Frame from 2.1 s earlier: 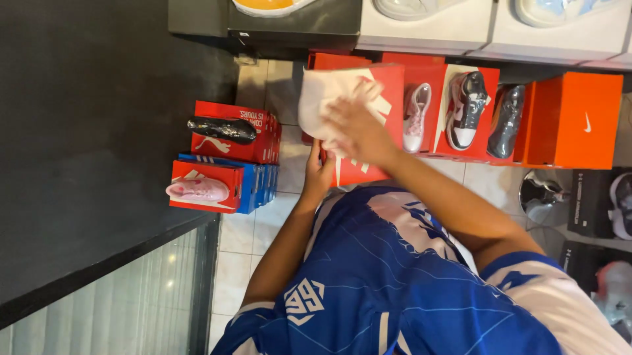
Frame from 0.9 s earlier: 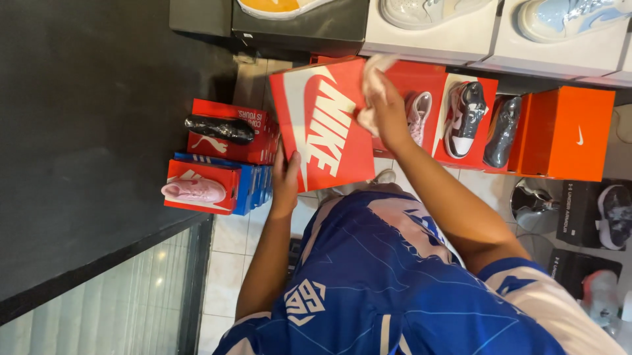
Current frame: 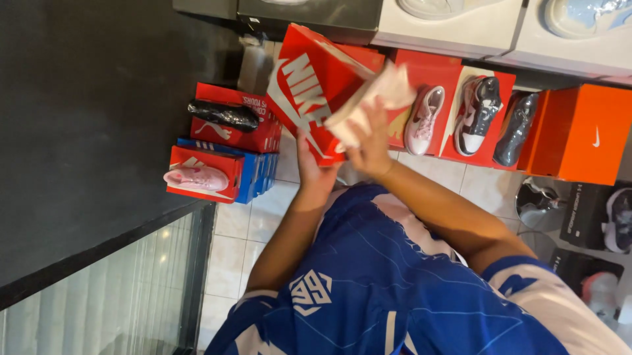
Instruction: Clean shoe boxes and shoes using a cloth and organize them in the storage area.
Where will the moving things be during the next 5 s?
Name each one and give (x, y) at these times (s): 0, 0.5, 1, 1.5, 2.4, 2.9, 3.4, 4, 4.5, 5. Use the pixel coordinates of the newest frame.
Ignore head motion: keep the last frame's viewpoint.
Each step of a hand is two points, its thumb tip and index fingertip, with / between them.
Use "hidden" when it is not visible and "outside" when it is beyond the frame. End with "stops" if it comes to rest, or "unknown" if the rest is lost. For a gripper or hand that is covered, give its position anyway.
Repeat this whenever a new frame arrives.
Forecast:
pale pink cloth: (370, 104) (388, 101) (378, 155) (336, 130) (310, 122) (367, 103) (393, 108) (303, 150) (313, 142) (331, 135)
red Nike shoe box: (321, 94) (324, 107) (340, 115) (342, 105) (344, 111) (351, 106) (357, 109) (372, 89) (357, 102) (362, 99)
pink and white sneaker: (425, 119) (425, 119) (425, 119) (425, 119) (425, 119) (425, 119) (425, 119) (425, 119) (427, 117) (401, 113)
left hand: (295, 131)/(317, 125) (301, 129)/(311, 127) (319, 123)/(309, 115) (341, 139)/(339, 118) (308, 109)/(312, 114) (388, 116)/(383, 92) (413, 126)/(421, 111) (295, 138)/(300, 139) (335, 134)/(335, 118) (341, 137)/(337, 120)
right hand: (346, 147)/(345, 126) (392, 103)/(395, 89) (378, 139)/(378, 135) (351, 114)/(349, 110) (347, 152)/(342, 124) (390, 153)/(398, 118) (426, 155)/(417, 127) (396, 138)/(405, 117) (421, 110)/(436, 95) (392, 122)/(407, 107)

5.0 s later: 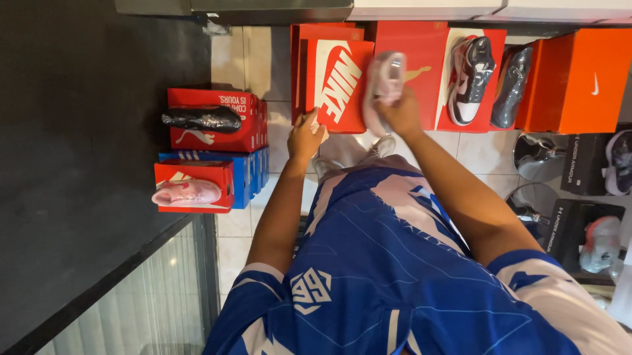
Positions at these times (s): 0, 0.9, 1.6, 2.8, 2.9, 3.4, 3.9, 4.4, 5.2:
pale pink cloth: (314, 126) (316, 128) (314, 130) (374, 133) (378, 130) (385, 129) (382, 113) (377, 116) (361, 136)
red Nike shoe box: (339, 86) (339, 86) (339, 83) (418, 83) (418, 79) (422, 77) (426, 74) (426, 74) (404, 85)
pink and white sneaker: (383, 92) (334, 91) (421, 85) (421, 85) (421, 85) (421, 85) (412, 77) (326, 81) (326, 81)
left hand: (325, 127)/(318, 109) (324, 128)/(314, 108) (315, 104)/(301, 102) (383, 111)/(379, 100) (385, 110)/(381, 100) (387, 108)/(377, 86) (425, 116)/(409, 90) (415, 117)/(398, 94) (376, 110)/(369, 103)
right hand: (375, 105)/(389, 86) (330, 109)/(349, 93) (351, 109)/(363, 94) (437, 116)/(448, 98) (440, 112)/(450, 96) (453, 103)/(462, 78) (446, 103)/(446, 67) (447, 99)/(451, 72) (423, 101)/(430, 94)

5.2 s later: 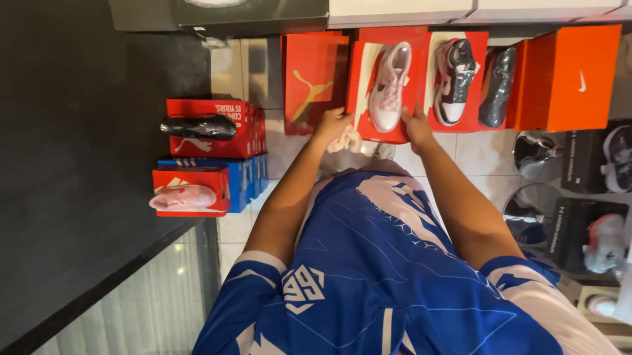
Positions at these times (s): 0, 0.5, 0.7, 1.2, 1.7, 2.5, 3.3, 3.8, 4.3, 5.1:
pale pink cloth: (346, 141) (281, 147) (282, 144) (286, 135) (390, 184) (473, 347) outside outside outside outside
red Nike shoe box: (385, 91) (310, 96) (310, 94) (314, 90) (314, 90) (314, 90) hidden hidden hidden hidden
left hand: (358, 116)/(352, 109) (286, 126)/(283, 122) (286, 120)/(283, 116) (276, 109)/(274, 109) (367, 168)/(373, 164) (493, 354)/outside outside/(448, 349) outside/(446, 353) outside/(448, 354) outside/(446, 354)
right hand: (404, 106)/(412, 99) (331, 107)/(339, 98) (327, 105)/(338, 95) (365, 143)/(361, 129) (376, 178)/(360, 163) (471, 338)/(451, 332) outside outside outside outside

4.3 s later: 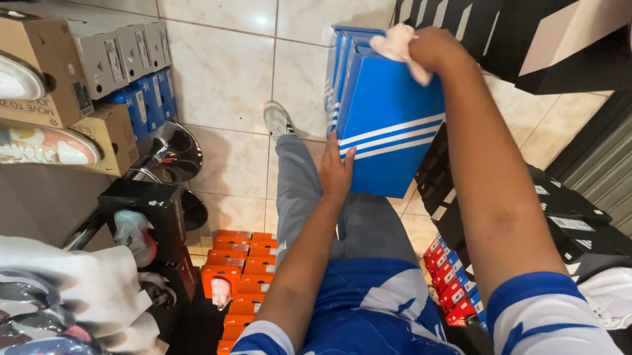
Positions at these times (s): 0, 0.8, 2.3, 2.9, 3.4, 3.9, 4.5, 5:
pale pink cloth: (400, 49) (424, 78) (413, 92) (424, 110) (386, 205) (317, 200) (335, 180) (335, 78)
blue Adidas shoe box: (390, 123) (390, 131) (386, 138) (388, 138) (388, 136) (382, 140) (395, 133) (386, 138)
left hand: (354, 151)/(333, 135) (345, 151)/(336, 132) (363, 100)/(345, 79) (362, 99)/(343, 80) (364, 98)/(345, 78) (364, 105)/(342, 79) (325, 181)/(320, 168) (338, 88)/(333, 76)
right hand: (410, 48)/(410, 46) (386, 118)/(405, 77) (389, 127)/(390, 96) (424, 101)/(448, 80) (403, 201)/(401, 196) (334, 199)/(330, 194) (369, 193)/(369, 176) (383, 170)/(429, 146)

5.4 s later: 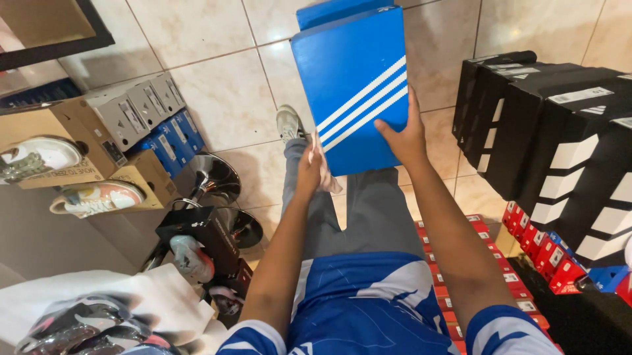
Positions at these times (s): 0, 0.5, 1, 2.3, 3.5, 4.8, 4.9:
pale pink cloth: (322, 168) (299, 160) (248, 183) (258, 123) (421, 160) outside outside
blue Adidas shoe box: (353, 92) (343, 102) (313, 96) (312, 97) (361, 85) (503, 349) outside
left hand: (318, 148)/(314, 138) (293, 140)/(293, 128) (201, 199)/(221, 170) (242, 158)/(228, 137) (327, 95)/(305, 84) outside/(521, 345) outside
right hand: (373, 121)/(410, 84) (317, 207)/(316, 168) (253, 199)/(247, 173) (266, 133)/(250, 120) (399, 140)/(406, 116) outside/(466, 350) outside

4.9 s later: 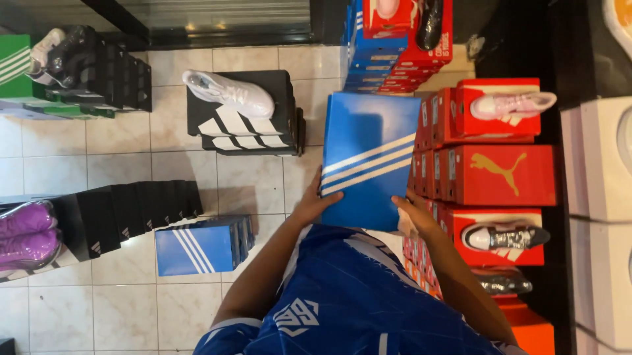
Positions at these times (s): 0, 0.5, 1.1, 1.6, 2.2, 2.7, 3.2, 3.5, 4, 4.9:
pale pink cloth: (406, 223) (366, 71) (326, 60) (321, 89) (325, 104) (331, 112) (345, 88) (323, 85) (275, 182) (161, 271)
blue Adidas shoe box: (367, 161) (332, 5) (306, 23) (316, 56) (323, 78) (322, 84) (320, 61) (320, 61) (320, 61) hidden
left hand: (350, 191)/(324, 163) (298, 8)/(278, 8) (289, 20)/(279, 24) (303, 51)/(298, 52) (311, 76)/(301, 80) (320, 81)/(311, 80) (311, 7)/(313, 17) (315, 86)/(298, 73) (277, 189)/(265, 188) (184, 297)/(180, 297)
right hand: (390, 198)/(391, 186) (350, 47)/(355, 37) (315, 42)/(327, 42) (326, 73)/(328, 80) (332, 94)/(327, 95) (335, 101)/(332, 105) (356, 72)/(343, 71) (322, 60)/(313, 75) (274, 171)/(267, 163) (170, 272)/(153, 266)

